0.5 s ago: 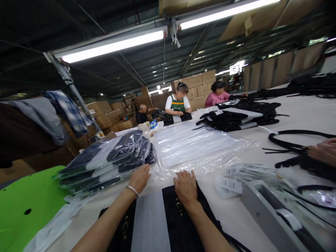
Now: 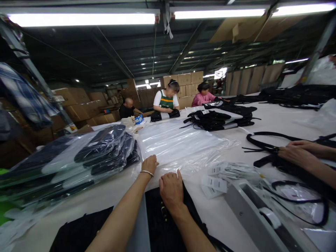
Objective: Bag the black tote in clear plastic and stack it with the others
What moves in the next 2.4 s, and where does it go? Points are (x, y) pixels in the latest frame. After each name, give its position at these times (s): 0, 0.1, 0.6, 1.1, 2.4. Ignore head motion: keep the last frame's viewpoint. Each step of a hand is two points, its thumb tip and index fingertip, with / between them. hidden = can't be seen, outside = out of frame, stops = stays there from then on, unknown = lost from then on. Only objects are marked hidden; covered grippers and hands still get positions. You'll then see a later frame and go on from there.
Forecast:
left hand: (157, 163)/(156, 162) (155, 162)/(154, 160) (159, 156)/(160, 153) (157, 160)/(154, 160) (160, 160)/(158, 161)

